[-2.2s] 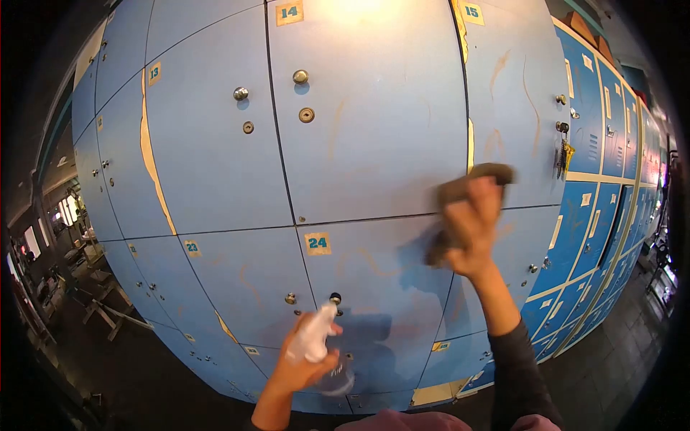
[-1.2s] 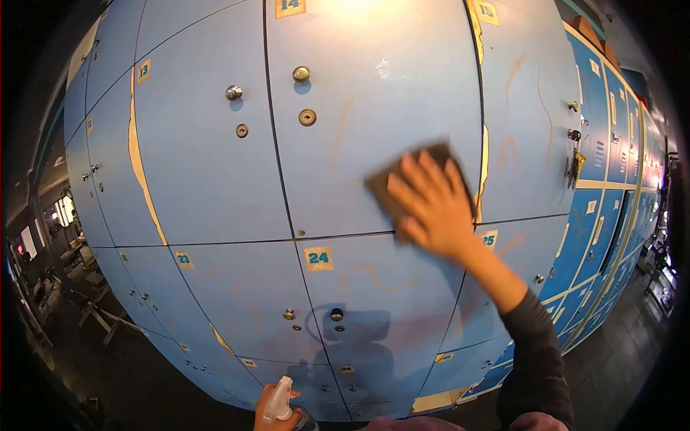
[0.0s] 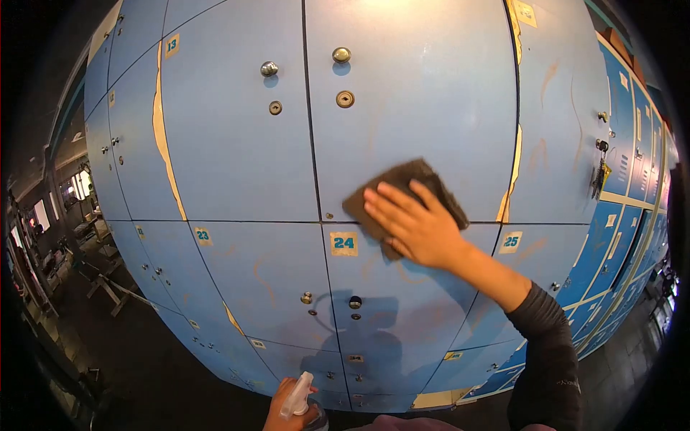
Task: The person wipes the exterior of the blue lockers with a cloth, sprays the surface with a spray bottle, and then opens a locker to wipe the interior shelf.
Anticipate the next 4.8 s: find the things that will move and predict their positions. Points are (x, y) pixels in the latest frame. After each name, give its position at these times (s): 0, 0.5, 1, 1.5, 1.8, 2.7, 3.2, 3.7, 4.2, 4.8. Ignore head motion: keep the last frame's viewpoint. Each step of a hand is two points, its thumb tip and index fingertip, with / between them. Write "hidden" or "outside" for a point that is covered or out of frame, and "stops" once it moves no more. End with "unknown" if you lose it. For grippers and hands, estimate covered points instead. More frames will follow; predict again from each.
dark brown cleaning cloth: (403, 205) (425, 27) (405, 230) (456, 49) (462, 73) (483, 62) (469, 231) (479, 91) (416, 225) (390, 198)
clear spray bottle with white trigger: (301, 402) (308, 402) (308, 402) (314, 399) (315, 399) (321, 396) (320, 397) (316, 398) (312, 398) (318, 407)
left hand: (306, 393)/(304, 374) (317, 401)/(315, 375) (313, 401)/(314, 376) (322, 400)/(321, 373) (323, 397)/(322, 373) (330, 398)/(328, 370) (327, 401)/(329, 378) (332, 380)/(330, 379) (323, 400)/(318, 371) (329, 412)/(324, 382)
right hand: (390, 242)/(369, 204) (399, 27)/outside (394, 261)/(372, 231) (428, 41)/(429, 7) (436, 77)/(440, 40) (459, 53)/(468, 22) (448, 251)/(448, 215) (452, 87)/(459, 53) (398, 244)/(393, 206) (363, 215)/(362, 173)

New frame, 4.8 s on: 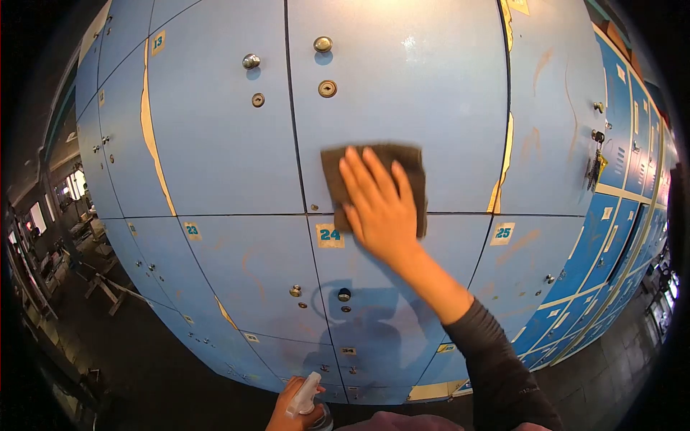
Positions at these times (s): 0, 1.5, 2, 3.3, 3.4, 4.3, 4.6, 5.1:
dark brown cleaning cloth: (375, 189) (351, 111) (333, 160) (467, 100) (457, 191) (424, 53) (385, 174) outside
clear spray bottle with white trigger: (308, 401) (307, 400) (304, 403) (308, 392) (308, 391) (299, 389) (295, 388) (288, 390)
left hand: (320, 407)/(314, 376) (314, 394)/(314, 373) (317, 406)/(311, 376) (321, 397)/(321, 371) (321, 391)/(321, 367) (315, 394)/(310, 371) (307, 396)/(305, 370) (302, 399)/(298, 373)
right hand: (348, 206)/(345, 164) (315, 126)/(312, 83) (305, 183)/(291, 143) (437, 104)/(442, 67) (431, 194)/(435, 156) (396, 65)/(389, 27) (375, 208)/(344, 177) outside

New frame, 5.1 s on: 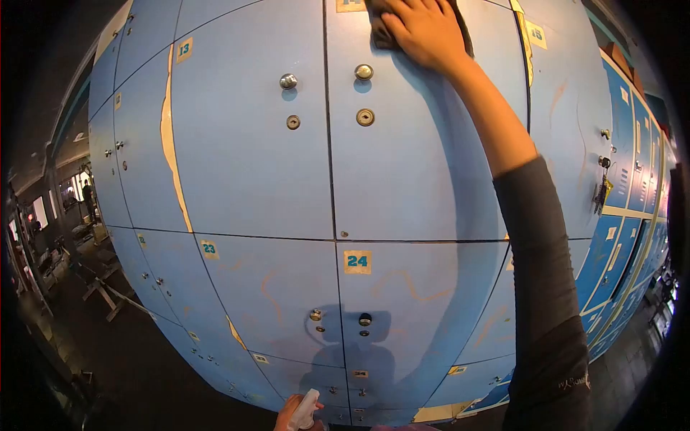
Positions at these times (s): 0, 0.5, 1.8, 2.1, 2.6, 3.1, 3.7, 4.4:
dark brown cleaning cloth: (415, 19) (426, 151) (423, 74) (434, 28) (440, 229) (481, 37) (450, 234) (404, 50)
left hand: (319, 421)/(316, 396) (311, 419)/(308, 392) (320, 417)/(317, 395) (314, 421)/(311, 398) (324, 424)/(320, 398) (330, 420)/(328, 406) (330, 404)/(330, 401) (308, 414)/(307, 400)
right hand: (387, 15)/outside (412, 174)/(393, 133) (390, 115)/(394, 82) (415, 12)/(424, 10) (426, 254)/(416, 215) (460, 29)/(473, 3) (431, 261)/(425, 223) (389, 61)/(370, 29)

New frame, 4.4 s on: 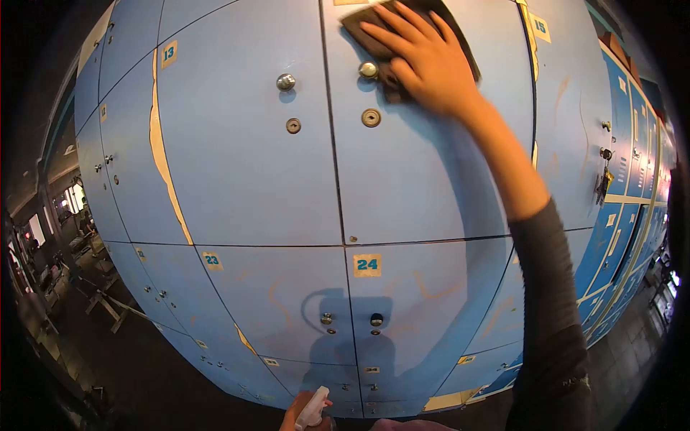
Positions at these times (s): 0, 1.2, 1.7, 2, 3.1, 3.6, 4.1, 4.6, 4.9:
dark brown cleaning cloth: (410, 45) (280, 83) (400, 13) (365, 65) (404, 419) outside (499, 405) (546, 387) (568, 361)
clear spray bottle with white trigger: (314, 412) (263, 386) (272, 390) (274, 385) (341, 409) outside (537, 384) (568, 289) (601, 261)
left hand: (327, 418)/(325, 403) (275, 396)/(276, 369) (284, 401)/(285, 374) (287, 396)/(288, 369) (358, 420)/(367, 386) outside/(537, 409) (545, 384)/(548, 357) (576, 297)/(568, 259) (606, 262)/(599, 235)
right hand: (394, 57)/(373, 23) (274, 83)/(294, 74) outside (359, 59)/(380, 60) (417, 392)/(404, 387) (489, 400)/(474, 399) (500, 385)/(485, 385) (562, 370)/(551, 368) (581, 348)/(572, 345)

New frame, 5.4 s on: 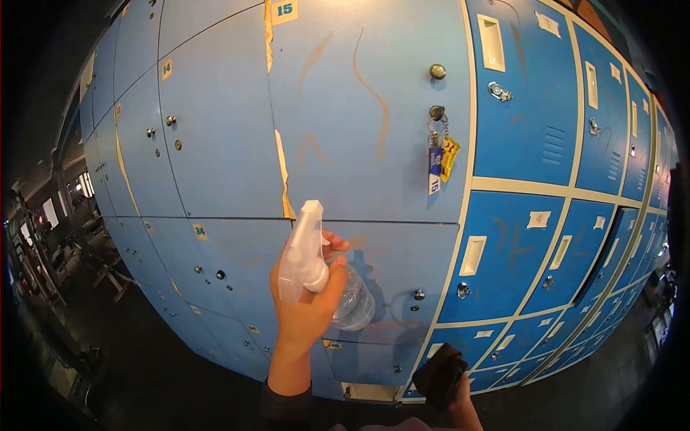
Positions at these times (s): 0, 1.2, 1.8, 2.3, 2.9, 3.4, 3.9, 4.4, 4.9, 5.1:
dark brown cleaning cloth: (440, 375) (339, 114) (318, 179) (293, 38) (329, 200) (376, 26) (372, 160) (360, 56) (338, 117) (333, 213)
clear spray bottle with white trigger: (318, 269) (249, 348) (259, 340) (253, 342) (252, 347) (256, 349) (253, 352) (252, 352) (245, 353) (244, 352)
left hand: (339, 260)/(328, 232) (261, 347)/(257, 323) (270, 336)/(267, 315) (262, 336)/(258, 318) (262, 344)/(258, 321) (265, 344)/(263, 324) (262, 347)/(262, 329) (261, 344)/(263, 332) (253, 348)/(252, 330) (253, 344)/(251, 326)
right hand: (460, 365)/(443, 360) (317, 134)/(308, 94) (311, 220)/(283, 195) (267, 51)/(265, 19) (316, 227)/(301, 194) (346, 11)/outside (352, 170)/(357, 127) (333, 60)/(338, 23) (321, 136)/(311, 97) (323, 239)/(301, 210)

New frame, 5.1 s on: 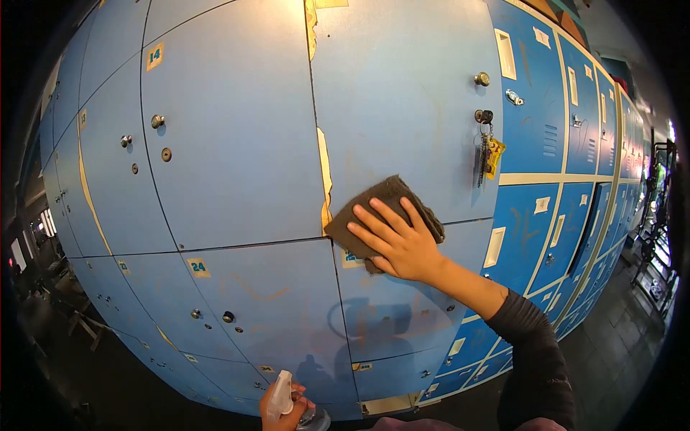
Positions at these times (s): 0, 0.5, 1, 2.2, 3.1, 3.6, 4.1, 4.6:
dark brown cleaning cloth: (384, 223) (378, 20) (389, 171) (430, 221) (450, 211) (389, 23) (380, 179) (384, 60)
clear spray bottle with white trigger: (290, 402) (288, 403) (287, 405) (305, 381) (331, 360) (282, 405) (285, 406) (291, 402)
left hand: (300, 391)/(287, 371) (298, 393)/(288, 375) (298, 399)/(279, 375) (319, 378)/(312, 354) (345, 361)/(341, 318) (295, 404)/(282, 380) (296, 401)/(282, 379) (301, 396)/(289, 376)
right hand: (371, 255)/(349, 224) (346, 3)/outside (366, 188)/(363, 144) (424, 237)/(422, 203) (419, 250)/(422, 205) (357, 8)/outside (359, 207)/(347, 166) (352, 66)/(352, 27)

